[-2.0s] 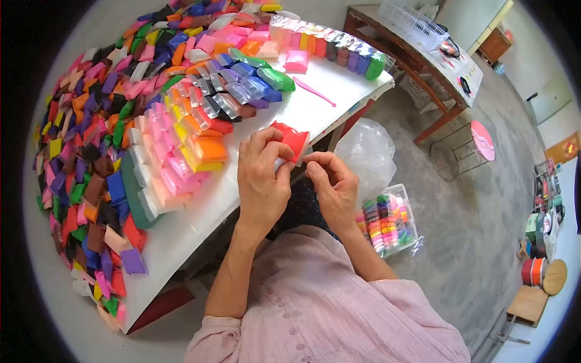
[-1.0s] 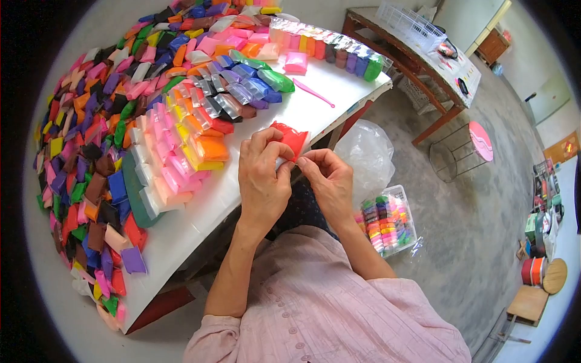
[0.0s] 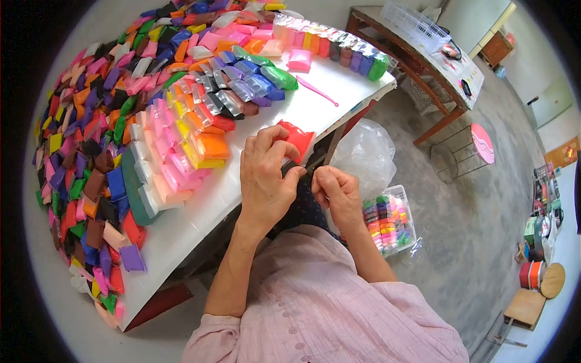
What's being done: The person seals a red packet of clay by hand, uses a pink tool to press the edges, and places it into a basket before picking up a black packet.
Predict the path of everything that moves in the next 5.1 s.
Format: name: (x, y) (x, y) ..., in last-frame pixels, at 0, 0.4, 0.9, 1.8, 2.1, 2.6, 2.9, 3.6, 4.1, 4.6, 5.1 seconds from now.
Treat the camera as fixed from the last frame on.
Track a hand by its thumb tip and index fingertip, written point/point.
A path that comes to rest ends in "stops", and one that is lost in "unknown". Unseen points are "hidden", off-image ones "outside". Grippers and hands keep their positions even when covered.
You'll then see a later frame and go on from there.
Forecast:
red clay packet: (296, 141) (296, 140) (296, 141) (303, 145) (302, 144) (302, 144) (296, 140) (274, 138) (263, 140) (322, 178) (333, 194)
left hand: (297, 169)/(291, 156) (297, 169)/(293, 157) (297, 168)/(293, 157) (303, 178)/(294, 160) (303, 175)/(294, 159) (302, 171)/(296, 164) (298, 166)/(293, 160) (272, 160)/(276, 159) (266, 162)/(268, 164) (317, 192)/(319, 196) (318, 207)/(313, 214)
right hand: (317, 171)/(315, 188) (311, 163)/(310, 162) (307, 161)/(308, 162) (331, 176)/(330, 183) (316, 166)/(315, 165) (314, 164)/(319, 149) (309, 154)/(322, 133) (285, 156)/(297, 135) (274, 159)/(285, 140) (320, 164)/(318, 151) (323, 173)/(330, 182)

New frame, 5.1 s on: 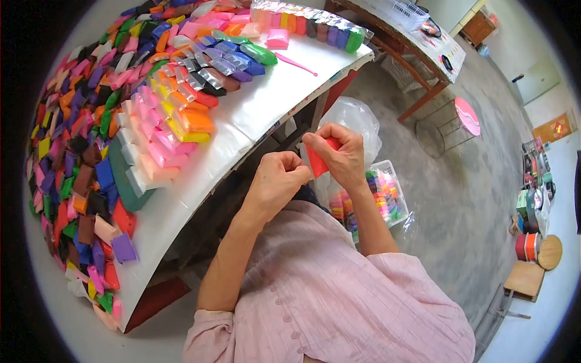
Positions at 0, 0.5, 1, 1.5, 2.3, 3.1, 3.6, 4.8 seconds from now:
red clay packet: (319, 157) (330, 156) (328, 159) (324, 160) (323, 166) (314, 168) (314, 168) (299, 158)
left hand: (305, 172)/(301, 180) (296, 170)/(297, 177) (317, 171)/(319, 171) (317, 174)/(318, 177) (306, 176)/(305, 184) (313, 173)/(315, 174) (313, 174)/(315, 174) (296, 167)/(297, 167)
right hand: (306, 136)/(314, 146) (324, 128)/(324, 142) (323, 132)/(318, 143) (319, 135)/(317, 147) (319, 138)/(313, 151) (312, 138)/(302, 158) (311, 139)/(302, 160) (315, 161)/(323, 152)

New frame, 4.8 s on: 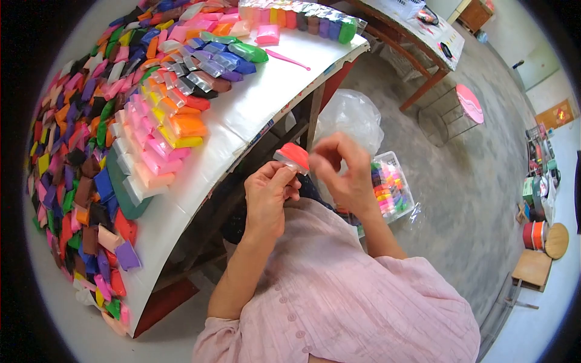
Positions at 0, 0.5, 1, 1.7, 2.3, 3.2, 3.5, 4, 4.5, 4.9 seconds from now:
red clay packet: (294, 157) (271, 101) (241, 90) (245, 92) (248, 95) (254, 98) (255, 98) (258, 109) stops
pink plastic sculpting tool: (288, 60) (288, 60) (288, 60) (282, 62) (291, 80) (292, 107) (293, 108) (302, 113) stops
left hand: (292, 166)/(293, 166) (276, 116)/(281, 118) (239, 113)/(235, 116) (257, 125)/(242, 100) (253, 123)/(248, 94) (253, 120)/(253, 94) (255, 119)/(254, 92) (260, 127)/(257, 93) stops
right hand: (311, 160)/(318, 150) (292, 123)/(296, 109) (266, 115)/(262, 106) (289, 67)/(291, 62) (303, 82)/(307, 77) (277, 114)/(283, 107) (276, 113)/(282, 108) (283, 115)/(279, 114) stops

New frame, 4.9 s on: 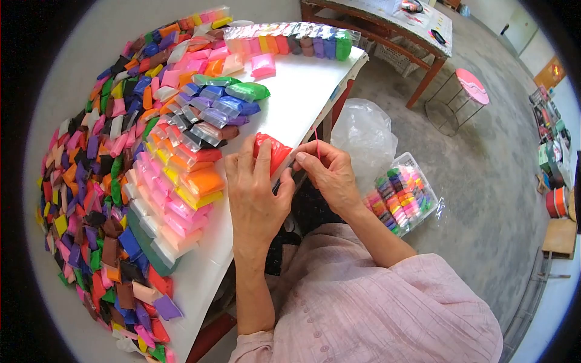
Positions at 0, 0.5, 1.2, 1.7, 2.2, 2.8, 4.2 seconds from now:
red clay packet: (272, 153) (273, 153) (273, 152) (269, 141) (263, 139) stops
pink plastic sculpting tool: (318, 147) (316, 145) (313, 145) (306, 139) (316, 141) (313, 142) (287, 141)
left hand: (281, 172)/(268, 140) (280, 170)/(266, 141) (278, 165)/(267, 139) (278, 149)/(264, 132) (279, 152)/(276, 140) stops
right hand: (298, 153)/(292, 153) (297, 155)/(292, 153) (294, 155)/(288, 155) (312, 143)/(314, 139) (313, 150)/(303, 135) (309, 153)/(299, 135) (288, 147)/(292, 139)

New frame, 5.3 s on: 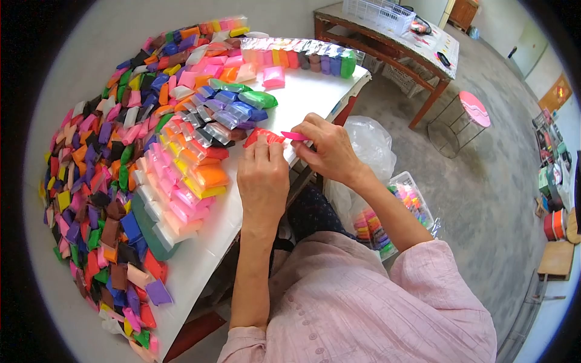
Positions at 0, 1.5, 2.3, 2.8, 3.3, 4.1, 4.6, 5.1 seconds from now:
red clay packet: (264, 140) (278, 157) (272, 150) (269, 142) stops
pink plastic sculpting tool: (297, 137) (313, 152) (308, 153) (305, 134) (300, 147) (305, 144) (291, 144) (294, 146)
left hand: (280, 151)/(275, 146) (281, 173)/(277, 156) (283, 170)/(282, 158) (284, 154)/(280, 148) (282, 149)/(280, 148) stops
right hand: (297, 144)/(295, 134) (297, 161)/(296, 151) (289, 159)/(294, 143) (305, 141)/(308, 132) (311, 152)/(308, 142) (307, 150)/(304, 140) (303, 146)/(308, 147) (304, 145)/(308, 143)

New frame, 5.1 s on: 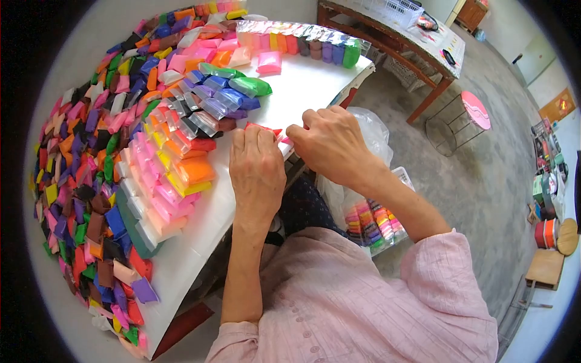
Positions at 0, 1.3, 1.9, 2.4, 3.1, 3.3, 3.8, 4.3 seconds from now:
red clay packet: (263, 132) (268, 132) (262, 130) (262, 129) (262, 132) (261, 132) (265, 131) (279, 136)

